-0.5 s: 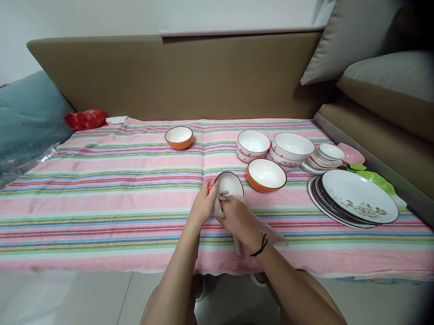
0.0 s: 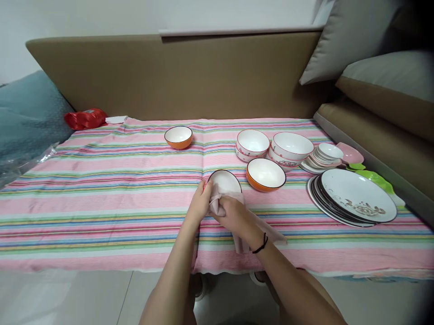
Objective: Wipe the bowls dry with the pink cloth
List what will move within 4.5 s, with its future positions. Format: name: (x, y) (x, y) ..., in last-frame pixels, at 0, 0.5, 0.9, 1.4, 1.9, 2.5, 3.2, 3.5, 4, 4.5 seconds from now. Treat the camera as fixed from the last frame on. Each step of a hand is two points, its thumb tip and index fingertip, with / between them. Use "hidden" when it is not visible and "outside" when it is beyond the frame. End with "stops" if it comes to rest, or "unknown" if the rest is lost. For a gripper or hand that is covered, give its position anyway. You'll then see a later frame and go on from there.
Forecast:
white bowl with dark rim and red outside: (225, 186) (228, 188) (226, 187) (223, 185) (226, 186) (227, 188) (216, 186) (218, 188) (221, 189) (225, 192)
pink cloth: (239, 217) (240, 216) (239, 219) (235, 215) (235, 220) (237, 222) (234, 215) (237, 215) (237, 211) (248, 209)
left hand: (211, 180)/(214, 187) (220, 186)/(221, 184) (214, 182)/(216, 181) (210, 180)/(214, 181) (217, 184)/(219, 182) (219, 185)/(221, 182) (209, 188)/(204, 178) (205, 198)/(206, 178) (204, 196)/(211, 177) (212, 203)/(217, 176)
right hand: (209, 212)/(211, 206) (208, 215)/(211, 190) (208, 211)/(217, 212) (221, 196)/(217, 200) (223, 196)/(219, 196) (221, 197)/(218, 191) (238, 186)/(236, 186) (239, 188)/(240, 190) (251, 184)/(245, 179) (218, 209)/(216, 195)

